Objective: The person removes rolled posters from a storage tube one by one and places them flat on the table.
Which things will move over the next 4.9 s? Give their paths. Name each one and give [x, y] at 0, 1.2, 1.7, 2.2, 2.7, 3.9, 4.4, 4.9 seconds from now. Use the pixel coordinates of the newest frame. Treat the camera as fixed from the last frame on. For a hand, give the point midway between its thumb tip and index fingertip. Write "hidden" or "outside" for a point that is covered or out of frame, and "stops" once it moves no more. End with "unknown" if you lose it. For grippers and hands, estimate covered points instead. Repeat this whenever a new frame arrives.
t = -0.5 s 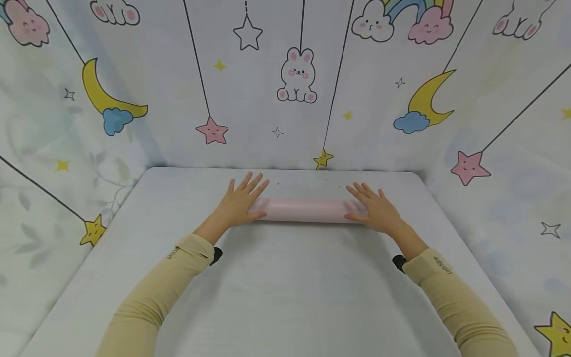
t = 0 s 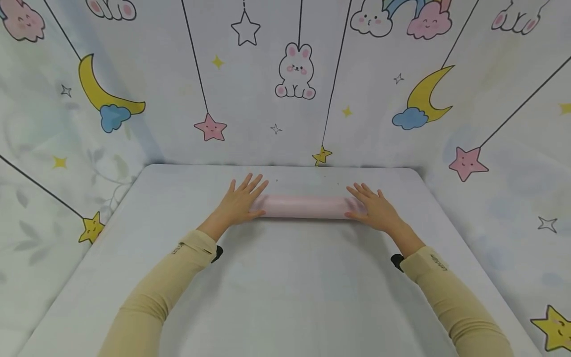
pink storage tube: [307, 206] [307, 206] [307, 206] [306, 206] [305, 207] [305, 218] [307, 228] [307, 235]
left hand: [268, 197] [265, 202] [265, 202] [265, 203] [265, 205] [264, 216] [263, 227] [263, 234]
right hand: [349, 202] [347, 207] [346, 206] [347, 206] [347, 208] [349, 217] [351, 227] [354, 234]

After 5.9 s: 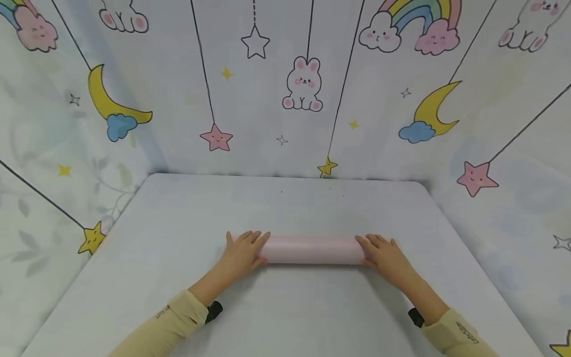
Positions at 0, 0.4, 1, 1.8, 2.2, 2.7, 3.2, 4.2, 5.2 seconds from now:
right hand: [361, 251] [361, 251] [361, 251] [331, 251] [310, 251] [304, 252] [304, 252] [304, 252] [314, 250]

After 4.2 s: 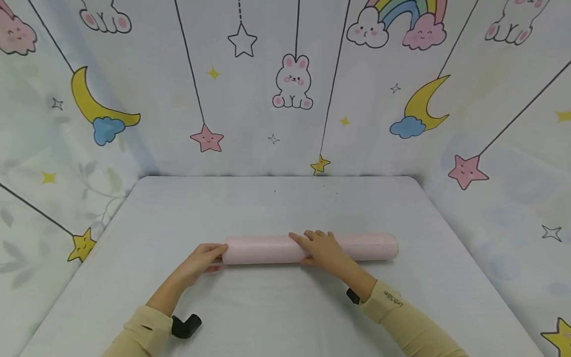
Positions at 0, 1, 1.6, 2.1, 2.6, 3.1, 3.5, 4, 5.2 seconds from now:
pink storage tube: [310, 248] [320, 246] [330, 246] [348, 245] [366, 244] [376, 242] [376, 242] [381, 242] [388, 242]
white-backed printed poster: hidden [277, 248] [276, 247] [270, 245] stops
left hand: [229, 249] [236, 247] [235, 245] [229, 243] [226, 242] [225, 239] [224, 239] [224, 237] [276, 238]
right hand: [298, 251] [308, 249] [318, 248] [335, 247] [355, 244] [363, 243] [364, 243] [369, 242] [376, 243]

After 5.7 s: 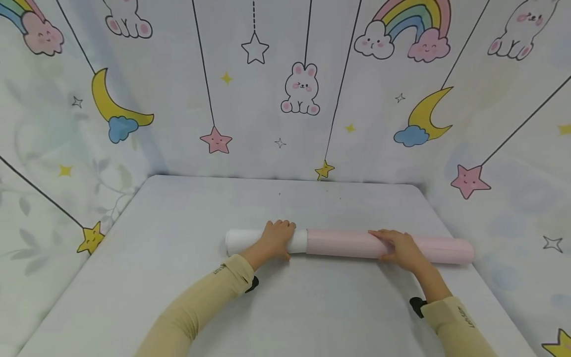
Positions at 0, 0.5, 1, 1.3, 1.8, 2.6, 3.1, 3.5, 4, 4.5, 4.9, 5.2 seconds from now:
pink storage tube: [390, 247] [390, 247] [390, 247] [396, 248] [398, 241] [402, 221] [406, 218] stops
white-backed printed poster: [272, 241] [271, 241] [260, 243] [257, 244] [258, 245] [259, 245] [260, 246] [260, 246] [260, 246] [263, 247] [276, 251] [285, 254]
left hand: [294, 245] [291, 250] [280, 252] [277, 252] [278, 253] [278, 253] [278, 254] [277, 254] [277, 252] [282, 254] [297, 260] [305, 264]

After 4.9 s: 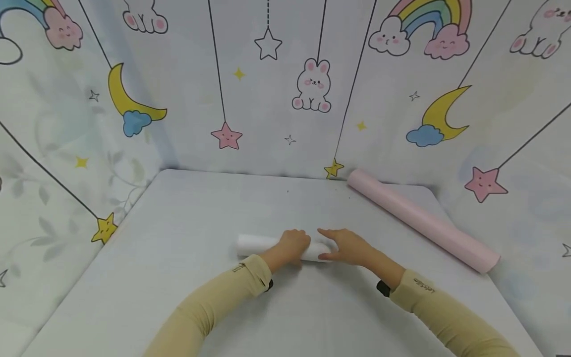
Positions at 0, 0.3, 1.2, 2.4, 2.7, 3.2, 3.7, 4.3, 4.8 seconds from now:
white-backed printed poster: [284, 248] [293, 251] [301, 255] [306, 259] [309, 258] [314, 251] [315, 251] [309, 251] [306, 253]
left hand: [304, 258] [312, 262] [301, 258] [296, 263] [304, 266] [314, 257] [325, 251] [315, 245] [292, 248]
right hand: [321, 245] [317, 252] [320, 260] [332, 241] [327, 228] [322, 219] [320, 217] [313, 227] [303, 242]

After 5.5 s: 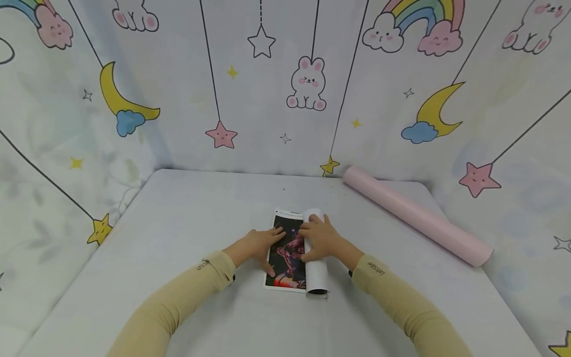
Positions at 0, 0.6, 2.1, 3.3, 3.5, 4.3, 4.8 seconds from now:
right hand: [301, 248] [326, 247] [353, 245] [353, 244] unknown

